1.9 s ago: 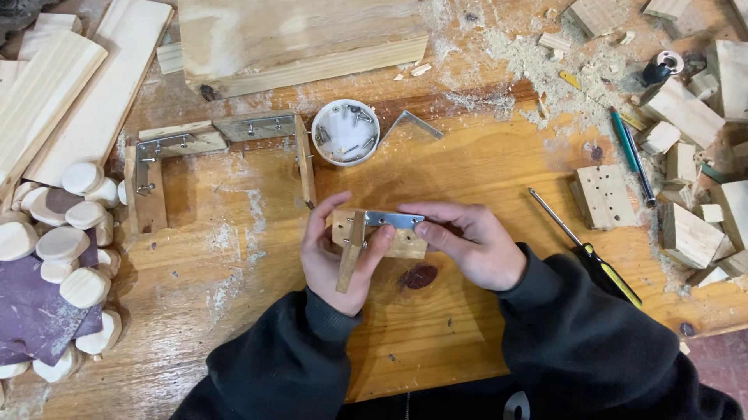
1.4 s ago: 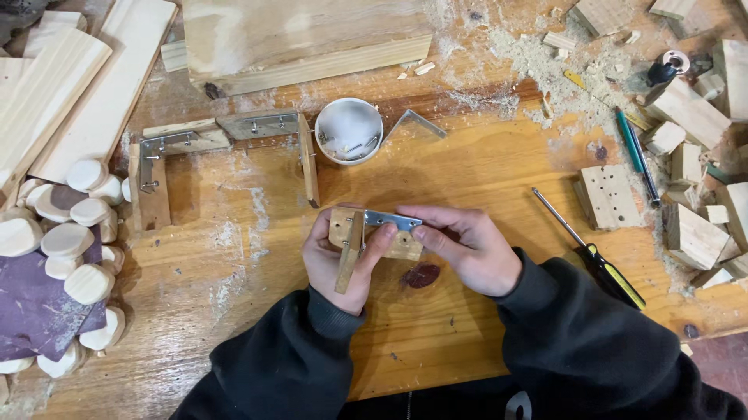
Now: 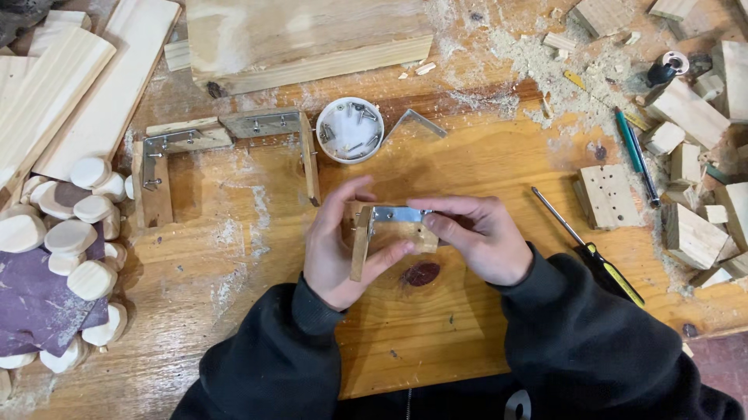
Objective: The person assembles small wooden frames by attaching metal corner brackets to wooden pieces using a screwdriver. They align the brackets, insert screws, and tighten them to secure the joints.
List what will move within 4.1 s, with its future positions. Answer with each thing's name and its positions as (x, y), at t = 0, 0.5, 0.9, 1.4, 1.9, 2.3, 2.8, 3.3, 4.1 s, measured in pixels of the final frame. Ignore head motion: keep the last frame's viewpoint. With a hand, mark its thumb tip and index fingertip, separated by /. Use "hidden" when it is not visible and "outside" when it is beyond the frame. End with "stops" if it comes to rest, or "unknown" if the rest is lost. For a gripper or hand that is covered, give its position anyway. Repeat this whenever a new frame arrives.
flat wooden plate with drilled holes: (394, 231) (394, 234) (395, 239) (390, 237) (385, 236) (382, 237) (383, 237) (379, 237) (370, 228)
small metal screw: (425, 215) (426, 213) (423, 218) (424, 217) (422, 217) (421, 221) (420, 221) (417, 221) (411, 219)
left hand: (412, 247)/(369, 179) (411, 242)/(381, 202) (389, 225)/(379, 209) (390, 228)/(362, 198) (389, 228)/(353, 193) (402, 233)/(354, 199) (410, 235)/(363, 199) (405, 231)/(356, 197) (389, 224)/(345, 202)
right hand: (426, 219)/(410, 202) (429, 217)/(412, 202) (423, 224)/(405, 206) (423, 222)/(406, 205) (423, 224)/(404, 208) (421, 227)/(402, 213) (419, 227)/(401, 214) (418, 226)/(399, 214) (408, 227)/(395, 212)

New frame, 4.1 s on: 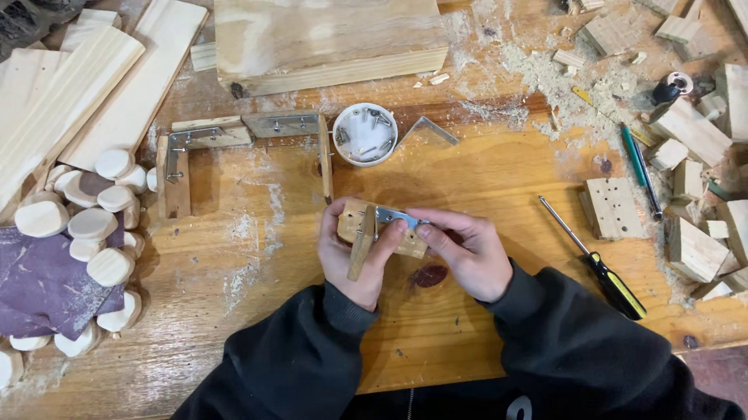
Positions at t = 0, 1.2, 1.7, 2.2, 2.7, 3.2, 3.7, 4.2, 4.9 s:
wooden piece with metal corner bracket: (366, 237) (363, 235) (357, 230) (353, 229) (356, 241) (365, 245) (374, 249) (379, 250) (381, 255)
flat wooden plate with drilled holes: (383, 229) (379, 231) (372, 224) (369, 221) (373, 229) (378, 235) stops
small metal screw: (423, 222) (416, 226) (409, 218) (404, 214) (408, 222) hidden hidden hidden hidden
small metal screw: hidden hidden hidden hidden hidden (379, 208) (396, 221) (404, 224) (406, 222)
left hand: (402, 226)/(360, 203) (406, 223)/(371, 217) (389, 215)/(366, 219) (386, 212)/(364, 212) (389, 222)/(360, 227) (398, 226)/(371, 224) (408, 239)/(373, 223) (379, 234)/(364, 225) (355, 225)/(358, 230)
right hand: (420, 229)/(408, 214) (414, 227)/(405, 207) (383, 155)/(379, 151) (355, 128)/(342, 122) (338, 134)/(338, 134) (389, 213)/(384, 199) (408, 221)/(400, 225) (408, 228)/(409, 233) (405, 235)/(413, 237)

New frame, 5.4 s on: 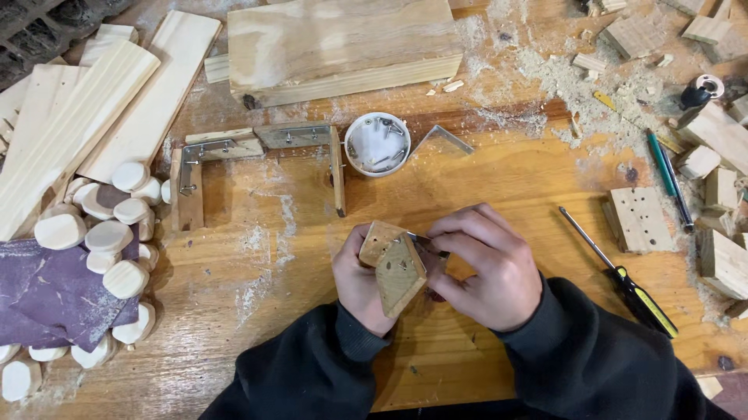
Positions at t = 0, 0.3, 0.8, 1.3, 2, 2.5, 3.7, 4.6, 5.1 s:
wooden piece with metal corner bracket: (400, 271) (398, 269) (392, 262) (390, 257) (380, 254) (431, 242) (418, 257) (403, 242) (404, 243)
flat wooden plate with drilled holes: (399, 252) (399, 251) (405, 254) (406, 256) (403, 250) (436, 230) (427, 227) (417, 207) (417, 209)
small metal screw: (424, 240) (422, 242) (418, 244) (416, 242) (410, 240) hidden (437, 259) hidden hidden
left hand: (371, 232)/(376, 242) (373, 236)/(378, 242) (431, 255)/(399, 239) (428, 253)/(398, 242) (424, 243)/(393, 234) (442, 317)/(425, 220) (441, 300)/(425, 217) (424, 278)/(401, 205) (426, 280)/(403, 206)
right hand: (429, 252)/(433, 253) (420, 248)/(421, 254) (421, 248)/(420, 242) (418, 250)/(418, 250) (431, 245)/(422, 227) (461, 218)/(453, 209) (443, 225)/(437, 217) (436, 275)/(445, 266) (502, 205)/(494, 196)

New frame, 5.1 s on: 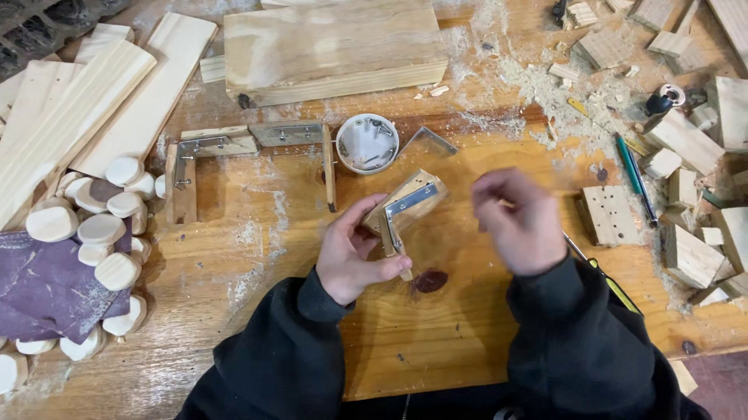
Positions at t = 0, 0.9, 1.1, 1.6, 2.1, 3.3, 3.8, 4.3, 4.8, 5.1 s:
wooden piece with metal corner bracket: (393, 234) (406, 253) (406, 252) (408, 253) (404, 253) (396, 250) stops
flat wooden plate with drilled holes: (406, 203) (415, 216) (414, 217) (416, 221) (416, 224) (416, 232) stops
small metal screw: (428, 190) hidden hidden (443, 205) (444, 209) hidden hidden hidden hidden hidden
left hand: (414, 269)/(392, 201) (416, 289)/(408, 208) (414, 284)/(405, 208) (417, 284)/(405, 209) (420, 287)/(409, 213) (403, 267)/(407, 212) (398, 268)/(406, 217) (378, 260)/(404, 215) (400, 267)/(406, 214) (401, 269)/(406, 214)
right hand: (484, 199)/(476, 191) (440, 201)/(446, 211) (440, 204)/(444, 207) (426, 224)/(440, 186) (423, 223)/(439, 198) (437, 201)/(432, 205) (439, 206)/(435, 206) stops

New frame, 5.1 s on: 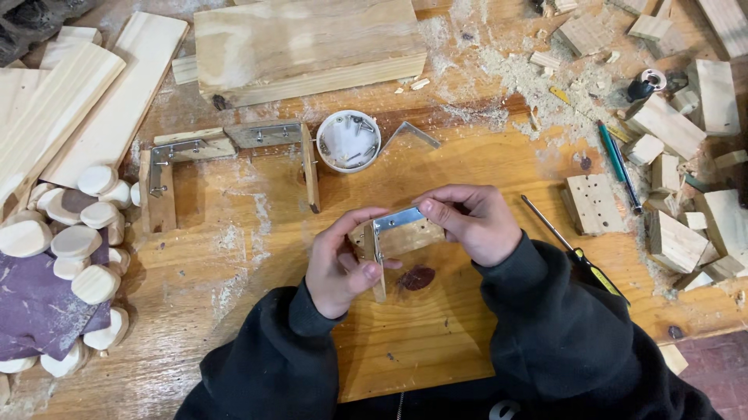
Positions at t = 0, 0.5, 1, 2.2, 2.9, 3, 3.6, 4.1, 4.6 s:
left hand: (383, 269)/(387, 212) (387, 274)/(388, 215) (378, 272)/(383, 215) (388, 234)/(384, 213) (383, 228)/(384, 211) (384, 230)/(384, 212) stops

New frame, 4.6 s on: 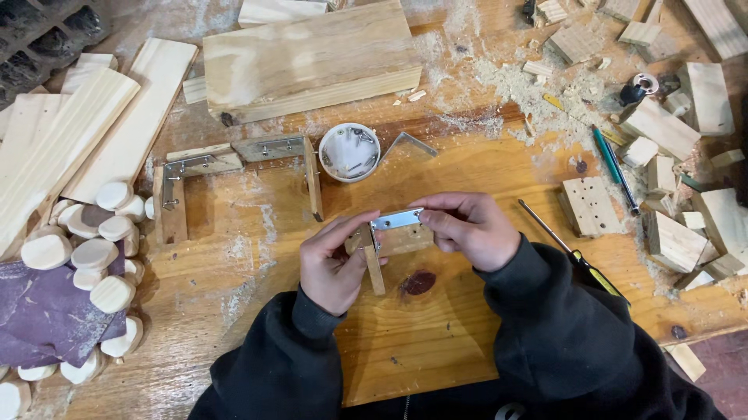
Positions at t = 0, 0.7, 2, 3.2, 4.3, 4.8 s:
wooden piece with metal corner bracket: (373, 251) (374, 255) (380, 256) (382, 255) (384, 262) (384, 263)
flat wooden plate with drilled holes: (392, 237) (393, 238) (394, 237) (398, 218) stops
left hand: (379, 237)/(374, 211) (383, 233)/(379, 216) (378, 237)/(380, 220) (376, 234)/(380, 220) (381, 238)/(384, 226) (382, 239)/(384, 225)
right hand: (423, 217)/(412, 210) (422, 220)/(410, 209) (420, 214)/(414, 217) (395, 230)/(392, 223) (396, 236)/(392, 240) (401, 238)/(392, 233)

